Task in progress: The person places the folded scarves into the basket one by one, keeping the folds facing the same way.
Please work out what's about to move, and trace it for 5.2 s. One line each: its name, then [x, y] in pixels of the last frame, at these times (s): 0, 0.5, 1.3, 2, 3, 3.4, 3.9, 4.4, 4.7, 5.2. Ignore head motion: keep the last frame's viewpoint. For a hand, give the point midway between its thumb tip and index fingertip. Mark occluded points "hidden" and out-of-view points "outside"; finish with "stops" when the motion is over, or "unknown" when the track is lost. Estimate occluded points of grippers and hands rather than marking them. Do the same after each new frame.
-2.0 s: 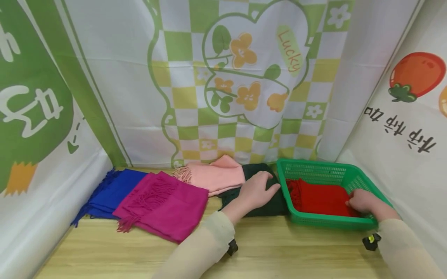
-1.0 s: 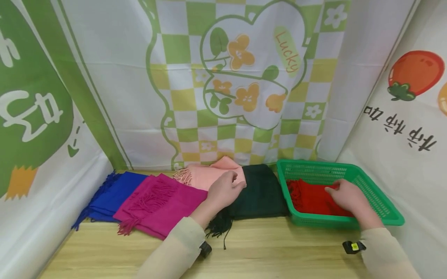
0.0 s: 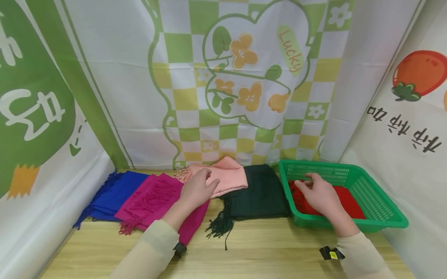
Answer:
left hand: [210, 175] [200, 175] [191, 174] [179, 173] [166, 176] [161, 178] [154, 182] [150, 185] [148, 186] [150, 192]
right hand: [292, 177] [278, 178] [254, 187] [230, 194] [211, 206] [208, 207] [203, 209] [203, 215] [200, 217] [195, 217]

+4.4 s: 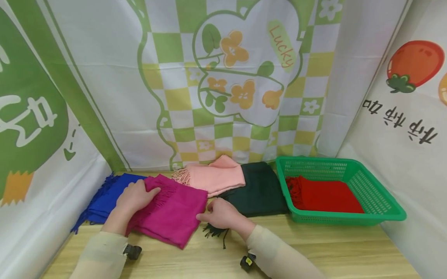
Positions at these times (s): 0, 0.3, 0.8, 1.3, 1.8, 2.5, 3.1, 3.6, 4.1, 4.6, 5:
left hand: [146, 187] [144, 188] [147, 193] [148, 192] [152, 193] [154, 194] [158, 194] [160, 197] [159, 195] [160, 195] [164, 194]
right hand: [200, 215] [197, 217] [192, 217] [189, 210] [187, 211] [183, 213] [183, 212] [184, 213] [185, 212] [187, 209] [191, 206]

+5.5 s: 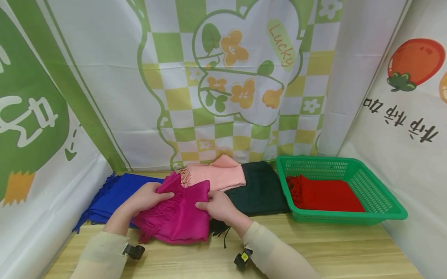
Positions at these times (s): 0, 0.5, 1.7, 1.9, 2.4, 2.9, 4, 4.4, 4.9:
magenta folded scarf: [177, 208] [179, 208] [182, 208] [183, 208] [183, 208] [184, 208] [190, 210] [197, 210] [205, 208]
left hand: [168, 194] [169, 195] [172, 196] [172, 196] [172, 197] [173, 197] [179, 198] [185, 198] [191, 197]
right hand: [194, 202] [196, 202] [197, 201] [197, 201] [197, 201] [198, 201] [206, 200] [211, 199] [219, 195]

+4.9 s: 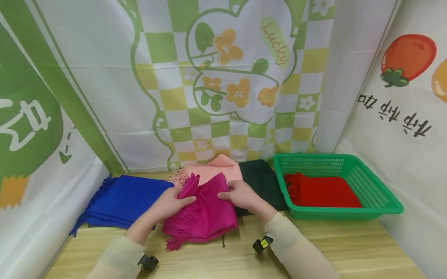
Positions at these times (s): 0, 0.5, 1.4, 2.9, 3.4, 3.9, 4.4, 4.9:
magenta folded scarf: [203, 208] [207, 204] [219, 195] [257, 187] [271, 188] [281, 187] [292, 183] [302, 180]
left hand: [189, 197] [190, 193] [200, 183] [232, 176] [242, 177] [249, 178] [258, 174] [268, 170]
right hand: [216, 194] [223, 189] [235, 181] [273, 174] [283, 172] [292, 170] [302, 168] [313, 164]

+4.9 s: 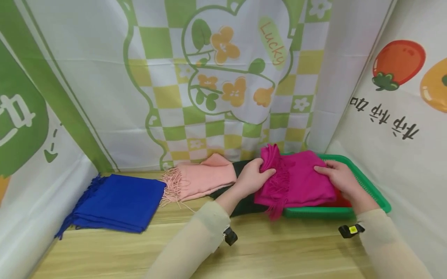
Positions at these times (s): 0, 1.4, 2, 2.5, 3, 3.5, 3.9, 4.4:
magenta folded scarf: [295, 180] [318, 178] [322, 181] [322, 183] [321, 184] stops
left hand: [263, 170] [285, 173] [291, 178] [290, 180] [289, 184] [288, 181] [288, 179] [287, 183]
right hand: [306, 165] [326, 165] [329, 170] [331, 170] [329, 173] [329, 176] stops

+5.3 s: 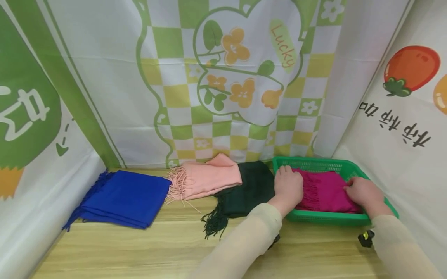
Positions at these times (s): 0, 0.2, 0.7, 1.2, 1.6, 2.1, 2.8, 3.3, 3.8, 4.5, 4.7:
left hand: [287, 184] [287, 182] [288, 184] [270, 176] [249, 173] [229, 169] [204, 169] [186, 168] [167, 168] [143, 169] [138, 169]
right hand: [339, 185] [338, 183] [337, 180] [325, 175] [306, 173] [289, 168] [276, 170] [260, 174] [232, 180] [205, 188] [199, 189]

